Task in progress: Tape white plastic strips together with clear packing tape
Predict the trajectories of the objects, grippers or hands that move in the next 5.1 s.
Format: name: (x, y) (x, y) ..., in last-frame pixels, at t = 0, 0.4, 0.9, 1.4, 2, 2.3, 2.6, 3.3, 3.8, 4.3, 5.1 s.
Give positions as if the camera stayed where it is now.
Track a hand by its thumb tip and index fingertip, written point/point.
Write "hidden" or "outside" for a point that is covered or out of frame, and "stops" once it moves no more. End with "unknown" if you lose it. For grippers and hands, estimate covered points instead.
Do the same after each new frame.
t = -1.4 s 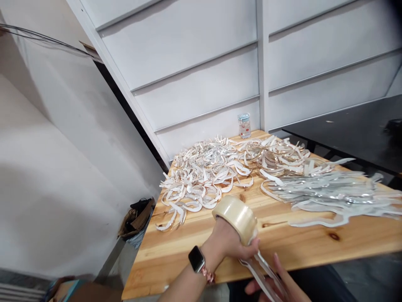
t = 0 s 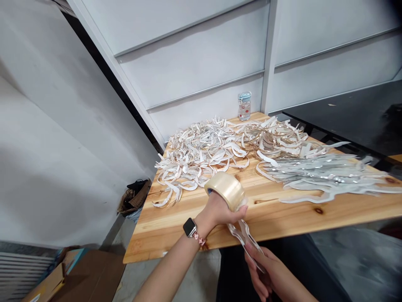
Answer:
roll of clear packing tape: (225, 190) (210, 183) (200, 180) (202, 182) (203, 182) (211, 184) (211, 184) hidden hidden hidden hidden
long wavy silvery-white strip: (254, 243) (250, 246) (269, 291) (267, 241) (252, 220) stops
long wavy translucent white strip: (242, 243) (235, 252) (245, 274) (237, 232) (226, 206) (231, 189) stops
short curved white strip: (242, 166) (242, 166) (242, 166) (242, 166) (240, 166) (238, 166) (243, 150) (239, 161) (236, 166) (239, 157) (242, 161)
left hand: (246, 209)/(242, 200) (211, 174)/(222, 176) (186, 171)/(198, 169) (190, 170)/(201, 169) (192, 170)/(204, 169) (239, 192)/(227, 184) (241, 198)/(224, 191) (237, 169)/(238, 163) (239, 177)/(235, 170) (230, 171)/(228, 172) (232, 173)/(237, 165)
right hand: (244, 240)/(249, 268) (255, 264)/(266, 296) (279, 279)/(312, 277) (246, 202)/(254, 191) (243, 183)/(237, 174) (239, 169)/(243, 169) (239, 158)/(243, 161) (237, 179)/(227, 164) (238, 184)/(227, 184) (242, 167)/(232, 170) (247, 164)/(245, 164)

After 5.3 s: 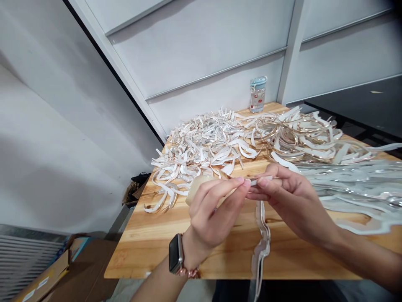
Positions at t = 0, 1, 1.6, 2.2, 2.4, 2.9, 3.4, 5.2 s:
short curved white strip: (253, 181) (254, 181) (262, 178) (261, 179) (261, 180) (258, 181) (261, 179) (253, 191)
left hand: (239, 193)/(249, 188) (244, 195)/(250, 190) (242, 191)/(248, 192) (243, 191)/(247, 190) (243, 192)/(249, 192) (244, 193)/(248, 190) (245, 189)/(248, 191) (245, 195)/(245, 210)
right hand: (259, 181)/(261, 188) (254, 196)/(240, 197) (255, 196)/(241, 193) (254, 197)/(244, 204) (256, 199)/(246, 205) (257, 199)/(242, 202) (261, 201)/(242, 198) (251, 200)/(236, 199)

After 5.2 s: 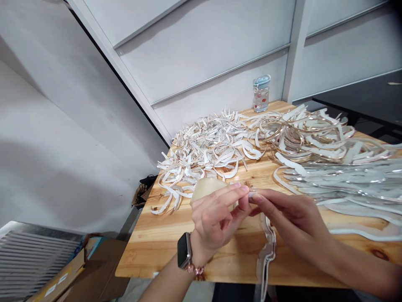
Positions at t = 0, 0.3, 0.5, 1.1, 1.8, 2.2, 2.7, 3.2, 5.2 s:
short curved white strip: (252, 195) (249, 193) (249, 193) (260, 204) (266, 196) (266, 196) (266, 194) (265, 193) hidden
left hand: (247, 198)/(246, 213) (241, 198)/(221, 215) (241, 197)/(216, 209) (252, 201)/(226, 211) (262, 207)/(260, 198) (257, 203)/(251, 200) (252, 202)/(245, 212) (245, 200)/(240, 210) unknown
right hand: (252, 202)/(238, 202) (255, 197)/(242, 197) (259, 190)/(243, 196) (260, 200)/(239, 178) (263, 182)/(239, 168) (264, 181)/(237, 175) (265, 176)/(239, 178) (261, 172)/(237, 177) (271, 152)/(275, 133)

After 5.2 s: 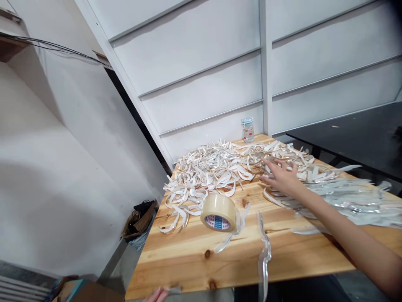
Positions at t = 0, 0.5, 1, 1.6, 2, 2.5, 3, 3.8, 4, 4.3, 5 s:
long wavy silvery-white strip: (265, 253) (265, 253) (265, 253) (265, 253) (265, 253) (265, 253) (265, 253) (265, 253) (265, 253) (265, 253) (266, 262)
short curved white strip: hidden hidden (255, 168) (249, 176) (247, 187) (247, 190) (247, 190) (239, 194) (239, 194) (239, 194) hidden
right hand: (261, 174)/(262, 159) (251, 177)/(253, 180) (262, 164)/(263, 166) (257, 166)/(260, 168) (252, 175)/(254, 176) (252, 176)/(253, 177) (251, 177)/(252, 178) (243, 188)/(240, 188) (244, 189)/(241, 188) (244, 189)/(243, 192) (248, 227)/(248, 237)

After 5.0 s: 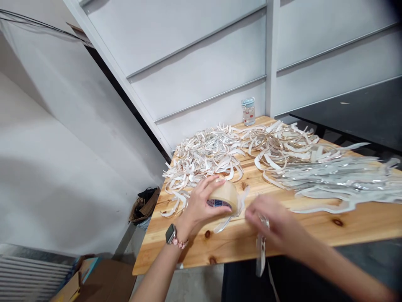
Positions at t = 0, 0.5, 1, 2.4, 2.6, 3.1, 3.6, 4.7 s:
roll of clear packing tape: (222, 197) (224, 191) (225, 186) (212, 176) (212, 176) (211, 175) (212, 175) (214, 175)
long wavy silvery-white strip: (262, 239) (265, 227) (268, 225) (248, 223) (240, 222) (246, 222) (256, 221) (261, 209)
long wavy translucent white strip: (234, 214) (234, 214) (234, 214) (233, 221) (230, 222) (235, 225) (241, 218) (251, 227)
left hand: (230, 211)/(225, 181) (269, 203)/(254, 186) (236, 168)/(224, 174) (192, 162)/(202, 160) (193, 163)/(203, 161) (190, 162)/(200, 160) (194, 160)/(202, 160) (200, 158)/(203, 159)
right hand: (246, 209)/(245, 217) (225, 264)/(216, 236) (229, 259)/(218, 233) (242, 260)/(231, 216) (236, 265)/(219, 224) (258, 257)/(236, 247) (257, 230)/(255, 232) (272, 249)/(261, 225)

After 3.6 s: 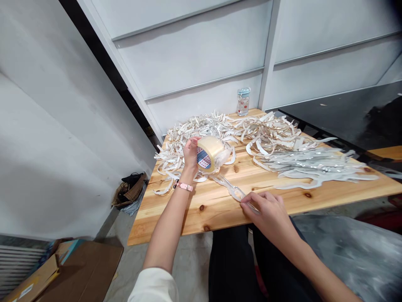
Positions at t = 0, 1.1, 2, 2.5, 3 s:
roll of clear packing tape: (210, 155) (212, 155) (240, 182) (236, 176) (226, 178)
long wavy silvery-white strip: (244, 198) (249, 188) (248, 207) stops
long wavy translucent white strip: (234, 194) (240, 200) (245, 204) (253, 201) (265, 202)
left hand: (195, 139)/(200, 141) (201, 137)/(201, 140) (260, 192)/(254, 173) (252, 192)/(233, 178) (245, 189)/(236, 182)
right hand: (246, 204)/(244, 205) (257, 217)/(250, 199) (250, 227)/(244, 218) (251, 226)/(245, 219) (255, 224)/(247, 221)

